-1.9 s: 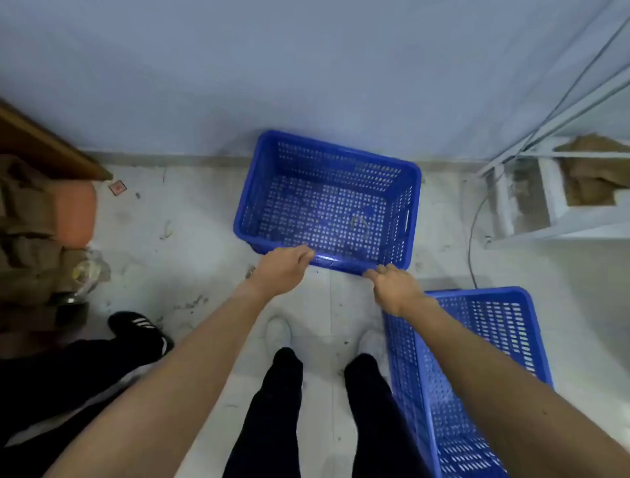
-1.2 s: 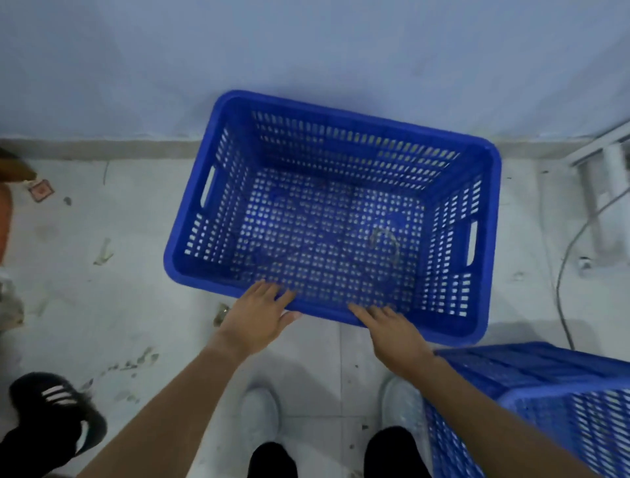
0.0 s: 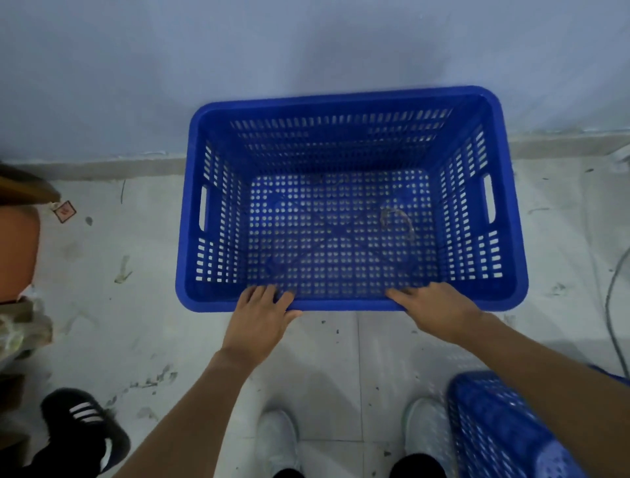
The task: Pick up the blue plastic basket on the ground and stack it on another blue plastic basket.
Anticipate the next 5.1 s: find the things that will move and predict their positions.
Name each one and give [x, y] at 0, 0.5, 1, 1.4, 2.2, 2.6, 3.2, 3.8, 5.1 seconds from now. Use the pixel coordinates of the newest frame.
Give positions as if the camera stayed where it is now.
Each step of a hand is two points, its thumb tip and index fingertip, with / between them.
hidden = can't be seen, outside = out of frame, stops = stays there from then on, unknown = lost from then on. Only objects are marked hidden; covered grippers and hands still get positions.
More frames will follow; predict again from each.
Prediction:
blue plastic basket: [349, 204] [332, 205] stops
blue plastic basket: [517, 434] [517, 434] [517, 434] [517, 434] outside outside outside outside [402, 273]
left hand: [298, 309]/[286, 301] [282, 316]/[284, 278] outside/[258, 352] unknown
right hand: [410, 302]/[386, 286] [406, 319]/[411, 289] outside unknown

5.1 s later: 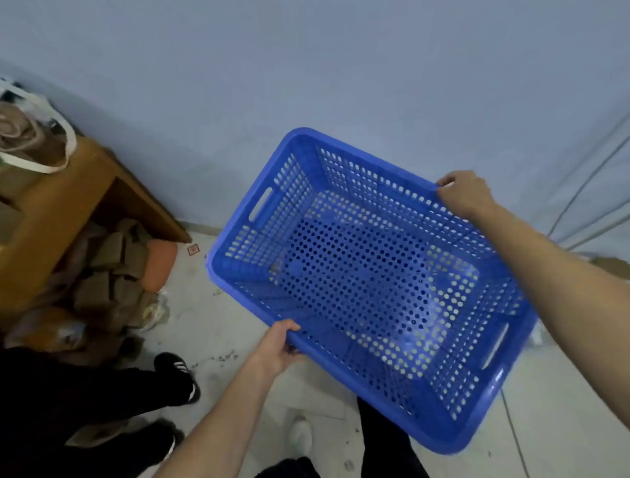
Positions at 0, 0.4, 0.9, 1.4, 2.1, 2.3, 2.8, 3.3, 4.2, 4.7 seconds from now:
blue plastic basket: [369, 286] [360, 257] [367, 262] [356, 262] [359, 254] [359, 251] [360, 245] [362, 246] [356, 243] [349, 239]
left hand: [301, 330]/[305, 325] [319, 308]/[319, 303] [337, 301]/[334, 297] [340, 296]/[336, 293] [346, 281]/[347, 293] [347, 276]/[346, 303] [321, 288]/[315, 276] [299, 287]/[301, 280] [303, 282]/[301, 274] [302, 282]/[300, 271]
right hand: [444, 191]/[438, 191] [393, 170]/[388, 163] [389, 182]/[379, 176] [393, 189]/[384, 181] [387, 224]/[379, 210] [388, 234]/[379, 220] [372, 284]/[383, 279] [394, 303]/[400, 296] [394, 299]/[402, 291] [408, 300]/[415, 296]

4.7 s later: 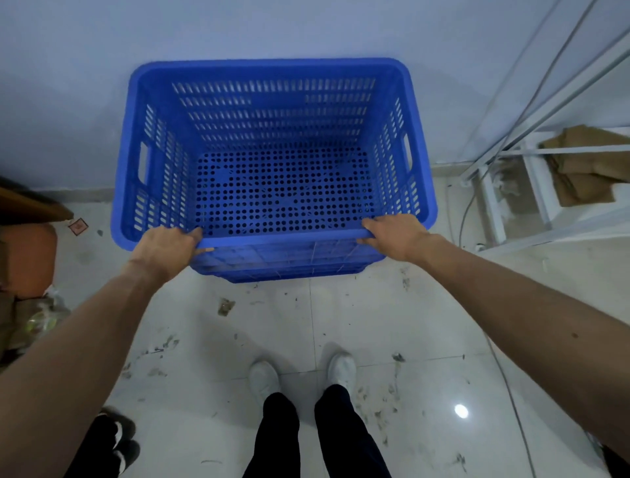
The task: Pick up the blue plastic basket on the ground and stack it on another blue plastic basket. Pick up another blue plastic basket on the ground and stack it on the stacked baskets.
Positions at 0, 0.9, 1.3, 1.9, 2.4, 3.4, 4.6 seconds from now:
blue plastic basket: [276, 168] [283, 168] [283, 169] [286, 168] [296, 201] stops
left hand: [199, 245]/[195, 230] [198, 250]/[204, 235] [201, 247]/[202, 234] [205, 252]/[203, 237] [237, 267]/[225, 238] outside outside
right hand: [359, 236]/[368, 227] [384, 232]/[387, 225] [383, 232]/[385, 223] [367, 236]/[369, 218] [373, 259]/[376, 221] outside outside

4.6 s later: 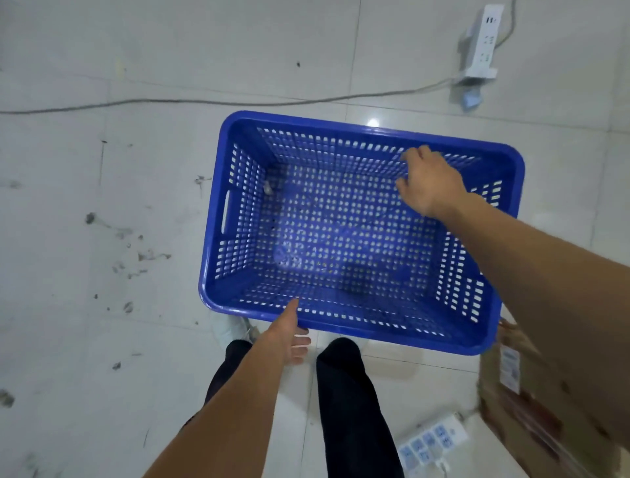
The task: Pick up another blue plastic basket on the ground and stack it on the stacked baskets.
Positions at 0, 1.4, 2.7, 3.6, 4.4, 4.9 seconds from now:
blue plastic basket: [356, 232] [334, 219] outside hidden hidden hidden
left hand: [299, 300]/[308, 331] [279, 272]/[280, 272] outside unknown
right hand: [401, 176]/[409, 155] [394, 143]/[402, 116] unknown

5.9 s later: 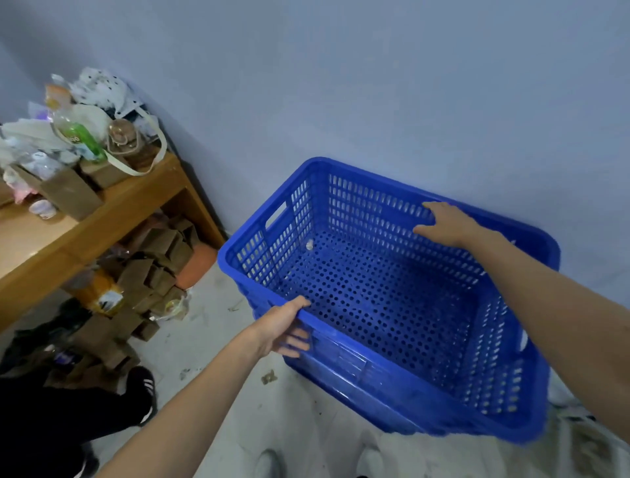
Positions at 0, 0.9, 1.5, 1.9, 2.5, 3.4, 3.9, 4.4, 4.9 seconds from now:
blue plastic basket: [392, 296] [369, 284] [375, 280] [375, 278] [375, 281] [371, 277] [372, 276] [370, 284] [370, 284]
left hand: [312, 302]/[312, 324] [313, 300]/[288, 313] [278, 297]/[286, 294] [274, 294]/[286, 291] [267, 302]/[289, 288] [260, 303]/[260, 284] [268, 295]/[264, 279] [276, 299]/[267, 284] [272, 299]/[270, 266]
right hand: [413, 230]/[426, 204] [369, 359]/[402, 347] [401, 377]/[424, 385] [398, 373]/[422, 381] [402, 376]/[424, 378] [402, 374]/[424, 381] [434, 401]/[439, 388] [414, 397]/[434, 393] [385, 375]/[448, 362]

